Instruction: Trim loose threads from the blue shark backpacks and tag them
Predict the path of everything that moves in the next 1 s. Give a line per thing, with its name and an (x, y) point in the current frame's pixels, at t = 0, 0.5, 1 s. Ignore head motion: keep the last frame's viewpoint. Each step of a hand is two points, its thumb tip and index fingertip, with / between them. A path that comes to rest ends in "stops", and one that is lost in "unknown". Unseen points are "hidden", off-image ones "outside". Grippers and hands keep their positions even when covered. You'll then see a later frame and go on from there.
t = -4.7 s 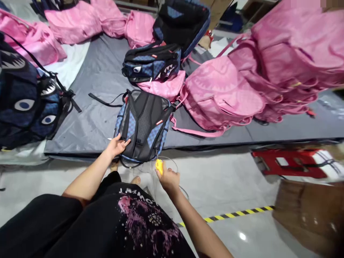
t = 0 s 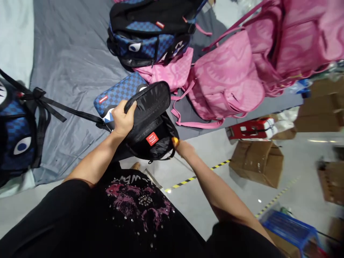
blue checkered shark backpack: (139, 116) (152, 118) (154, 119)
yellow hand tool with metal tip: (175, 142) (154, 139) (149, 144)
left hand: (135, 102)/(132, 110) (157, 121)/(151, 123) (158, 115)/(149, 117)
right hand: (172, 148)/(175, 152) (158, 137)/(152, 145) (156, 142)/(148, 150)

